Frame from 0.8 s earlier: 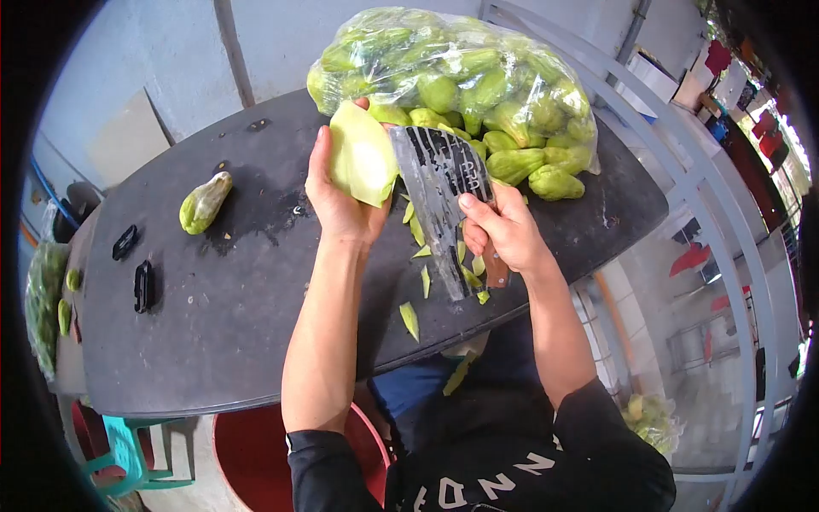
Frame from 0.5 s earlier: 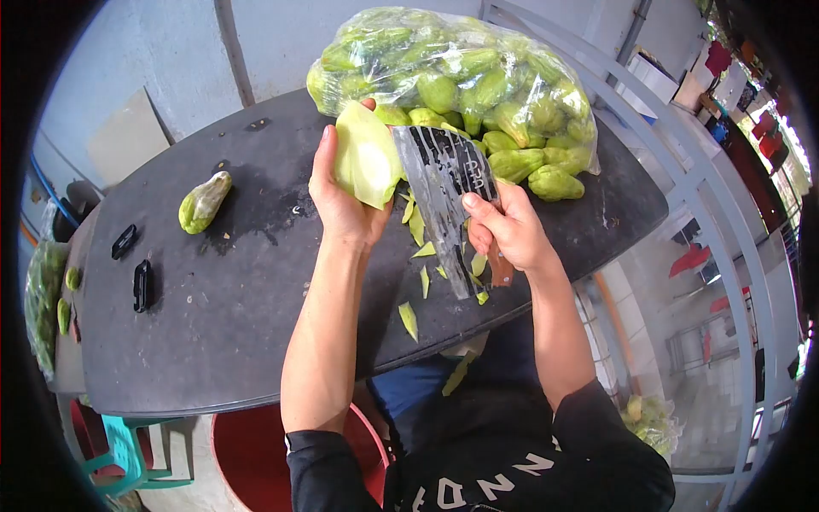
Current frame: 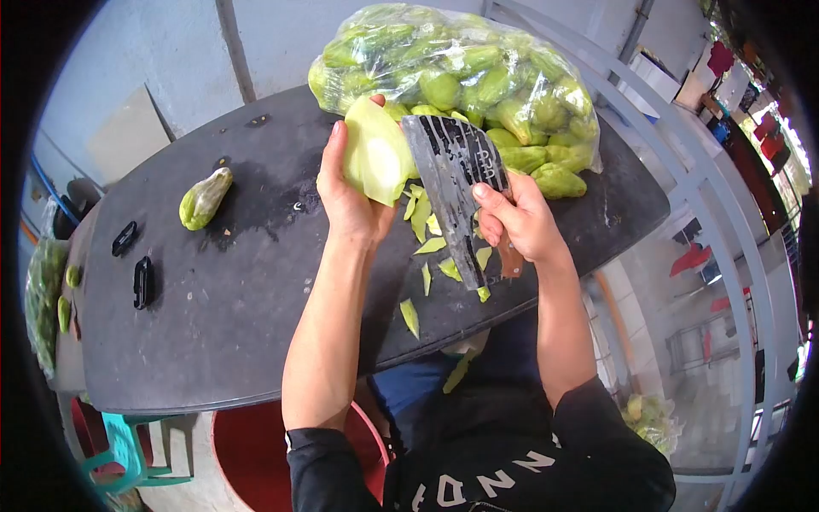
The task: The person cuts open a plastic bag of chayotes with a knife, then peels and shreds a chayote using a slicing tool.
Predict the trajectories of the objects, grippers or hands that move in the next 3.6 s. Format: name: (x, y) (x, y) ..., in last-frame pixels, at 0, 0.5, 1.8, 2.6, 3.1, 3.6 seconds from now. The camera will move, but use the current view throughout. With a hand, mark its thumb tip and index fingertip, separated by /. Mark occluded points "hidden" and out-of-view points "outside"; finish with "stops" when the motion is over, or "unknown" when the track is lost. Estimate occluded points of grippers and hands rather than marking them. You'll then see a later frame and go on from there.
cleaver with wooden handle: (458, 187) (449, 196) (478, 156) (482, 158) (493, 164) (511, 230)
peeled chayote half: (376, 151) (389, 158) (361, 155) (404, 154) (347, 175) hidden
pale chayote core slice: hidden hidden (446, 155) (446, 183) stops
left hand: (333, 122)/(379, 99) (350, 125)/(394, 103) (324, 135)/(365, 108) (403, 143)/(417, 136) (315, 147)/(356, 138) (313, 431)/(317, 426)
right hand: (476, 186)/(472, 194) (462, 197)/(459, 204) (488, 164)/(500, 166) (491, 187)/(499, 182) (509, 195)/(517, 194) (538, 278)/(546, 254)

